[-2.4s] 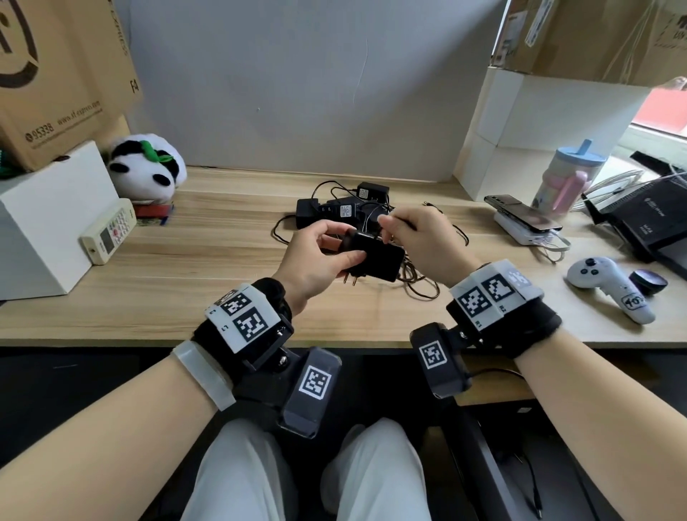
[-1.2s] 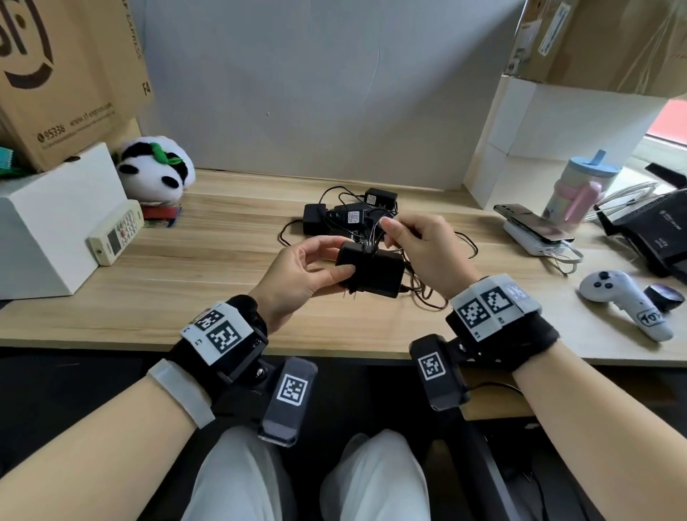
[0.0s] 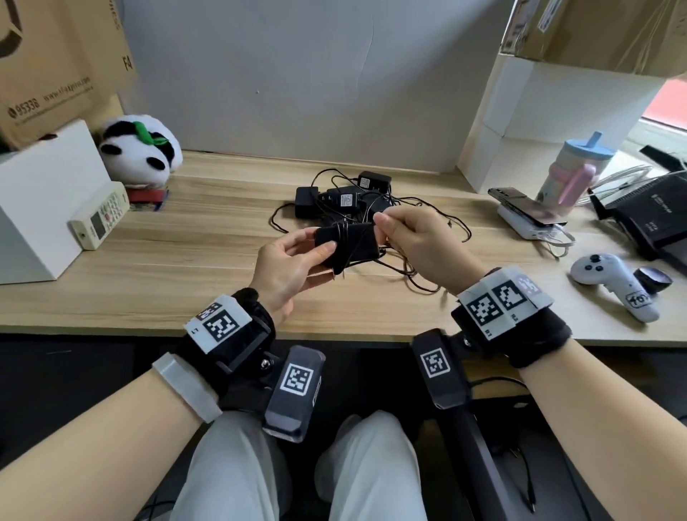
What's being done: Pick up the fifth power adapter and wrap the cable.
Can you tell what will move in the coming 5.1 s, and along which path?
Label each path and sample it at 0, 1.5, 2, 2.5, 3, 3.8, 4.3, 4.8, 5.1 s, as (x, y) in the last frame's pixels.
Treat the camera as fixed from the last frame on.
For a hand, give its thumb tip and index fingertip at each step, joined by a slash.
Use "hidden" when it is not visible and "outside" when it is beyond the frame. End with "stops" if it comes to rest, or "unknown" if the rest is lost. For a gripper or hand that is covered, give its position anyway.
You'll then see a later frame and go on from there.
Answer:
black power adapter with cable: (348, 244) (361, 266) (362, 230) (337, 240) (369, 275) (368, 270) (328, 249) (343, 281) (357, 293)
left hand: (334, 246)/(326, 231) (346, 254)/(342, 247) (345, 239)/(359, 241) (326, 248)/(327, 246) (352, 275)/(360, 261) (355, 280)/(367, 262) (322, 261)/(325, 246) (335, 283)/(337, 267) (352, 296)/(354, 280)
right hand: (375, 214)/(382, 245) (412, 200)/(424, 227) (369, 255)/(367, 274) (349, 285)/(352, 309) (378, 227)/(389, 251) (407, 248)/(399, 267) (414, 252)/(400, 252) (399, 246)/(389, 271) (396, 268)/(394, 278)

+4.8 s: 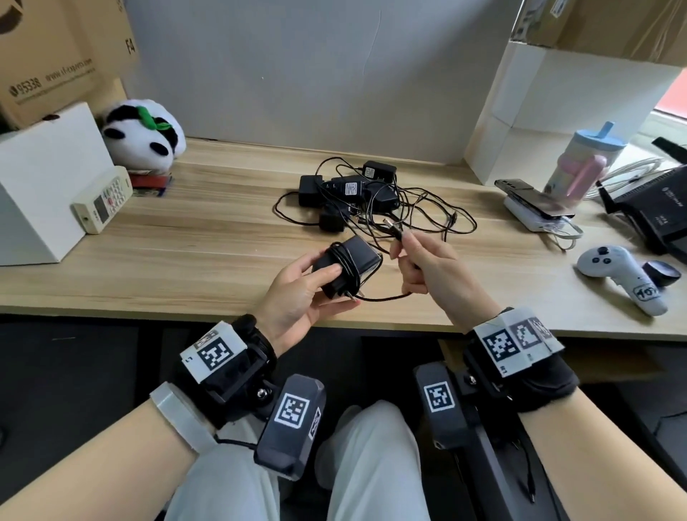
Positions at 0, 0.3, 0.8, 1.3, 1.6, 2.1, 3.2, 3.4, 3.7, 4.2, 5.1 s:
black power adapter with cable: (348, 266) (362, 279) (367, 295) (374, 285) (374, 285) (368, 288) (362, 288) (363, 290) (364, 291) (368, 296) (376, 293)
left hand: (340, 269)/(342, 252) (356, 281)/(358, 266) (359, 286)/(372, 274) (367, 281)/(372, 267) (363, 276)/(375, 273) (358, 279)/(374, 279) (360, 286)/(377, 272) (362, 284)/(375, 271) (362, 282)/(374, 274) (365, 280)/(375, 282) (371, 286)/(371, 273)
right hand: (405, 232)/(394, 257) (402, 254)/(400, 263) (392, 295)/(393, 293) (392, 277)/(392, 275) (385, 274)/(384, 274) (381, 276)/(381, 275) (369, 274)/(367, 263) (372, 275)/(366, 258) (376, 273)/(362, 260) (372, 279)/(370, 270) (372, 250)/(383, 267)

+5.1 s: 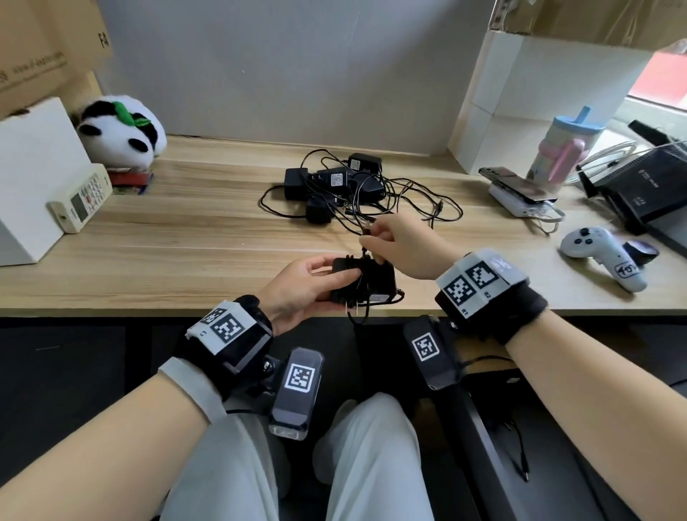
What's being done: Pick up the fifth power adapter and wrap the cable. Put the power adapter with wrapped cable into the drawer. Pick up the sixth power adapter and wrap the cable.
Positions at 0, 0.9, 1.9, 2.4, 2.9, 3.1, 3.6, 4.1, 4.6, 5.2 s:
black power adapter with cable: (365, 280) (458, 296) (579, 447) (535, 408) (533, 418) stops
black power adapter with cable: (333, 179) (333, 179) (333, 179) (333, 179) (333, 179) (333, 179) (333, 179) (333, 179) (333, 179) (352, 183)
left hand: (359, 273)/(359, 262) (436, 283)/(440, 263) (484, 418)/(481, 421) (477, 407)/(470, 412) (472, 400)/(467, 405) (494, 393)/(494, 402) (453, 243)/(462, 255) (329, 212)/(336, 215) (338, 199)/(340, 215) (270, 204)/(284, 202)
right hand: (359, 238)/(371, 255) (467, 267)/(447, 270) (582, 449)/(576, 463) (535, 409)/(532, 413) (568, 426)/(567, 427) (579, 398)/(565, 396) (505, 269)/(486, 271) (381, 228)/(377, 227) (353, 224)/(341, 230) (422, 189)/(433, 216)

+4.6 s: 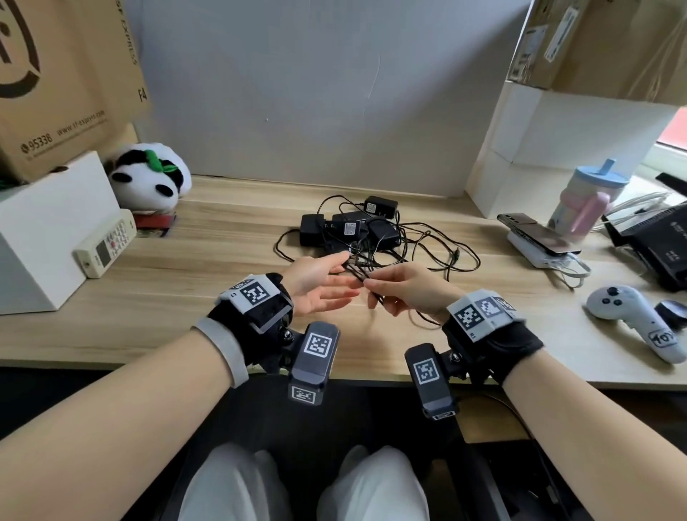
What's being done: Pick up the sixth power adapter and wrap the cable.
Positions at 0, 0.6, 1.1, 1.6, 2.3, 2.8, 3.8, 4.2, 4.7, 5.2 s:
black power adapter with cable: (346, 229) (366, 232) (390, 317) (351, 334) (343, 296) (339, 229) (338, 203) (313, 229) (345, 238) (368, 246)
left hand: (350, 256)/(351, 271) (282, 258)/(296, 255) (411, 294)/(391, 251) (407, 304)/(387, 323) (362, 261)/(355, 265) (326, 232)/(338, 242) (353, 202)/(363, 209) (319, 217)/(340, 227) (343, 254)/(347, 259) (352, 266)/(365, 268)
right hand: (364, 282)/(352, 288) (435, 250)/(446, 279) (444, 160)/(419, 193) (498, 160)/(477, 187) (363, 266)/(371, 291) (407, 255)/(400, 285) (480, 85)/(471, 125) (495, 225)/(480, 232) (391, 270)/(395, 243) (396, 275)/(391, 288)

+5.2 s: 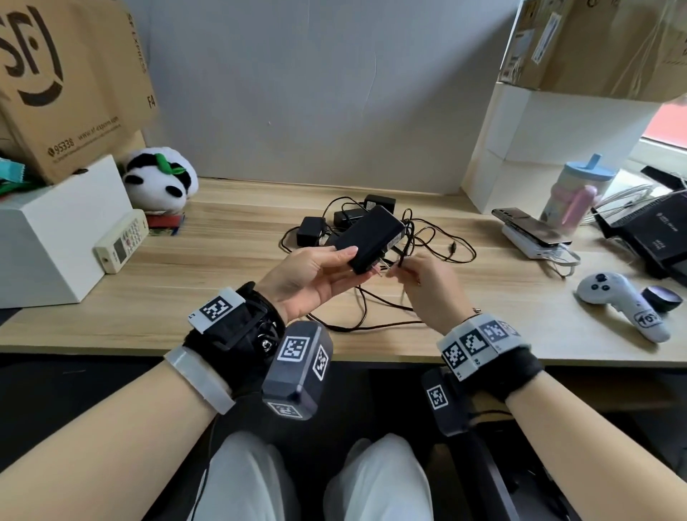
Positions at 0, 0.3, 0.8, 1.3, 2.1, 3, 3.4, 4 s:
black power adapter with cable: (369, 238) (375, 239) (371, 255) (383, 291) (360, 246) (393, 300) (383, 269) (361, 250)
left hand: (356, 252)/(368, 256) (363, 256)/(368, 254) (356, 259)/(357, 238) (358, 291)/(374, 268) (344, 259)/(341, 244) (369, 297)/(388, 264) (360, 276)/(370, 250) (345, 257)/(337, 241)
right hand: (397, 263)/(392, 276) (381, 274)/(378, 297) (387, 270)/(384, 290) (399, 234)/(403, 256) (377, 305)/(375, 333) (388, 250)/(395, 269) (390, 287)/(388, 305) (377, 275)/(371, 300)

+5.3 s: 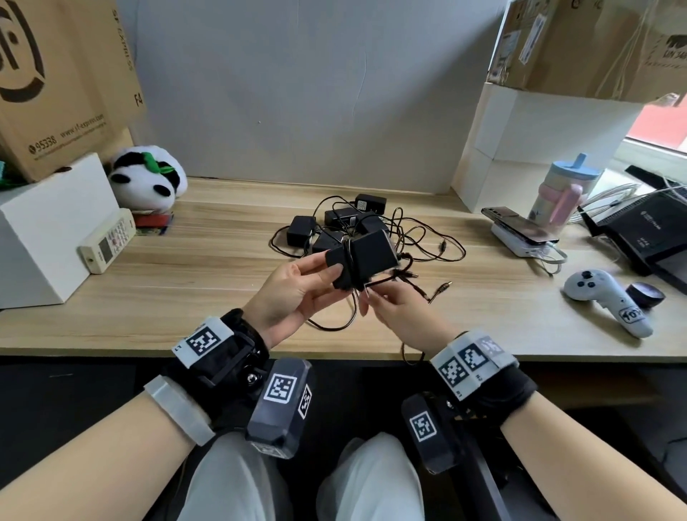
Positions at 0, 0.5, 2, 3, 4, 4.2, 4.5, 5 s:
black power adapter with cable: (362, 259) (342, 262) (339, 244) (378, 311) (359, 304) (357, 302) (349, 299) (348, 308)
left hand: (340, 269)/(351, 255) (325, 270)/(323, 257) (322, 258)/(323, 244) (354, 306)/(374, 298) (353, 326)/(357, 284) (352, 326)/(357, 284) (344, 325)/(350, 282) (337, 307)/(351, 289)
right hand: (363, 288)/(364, 314) (352, 295)/(358, 325) (358, 298)/(351, 323) (371, 262)/(385, 264) (392, 254)/(374, 267) (382, 276)/(377, 269) (377, 296)/(376, 296) (368, 299)/(370, 301)

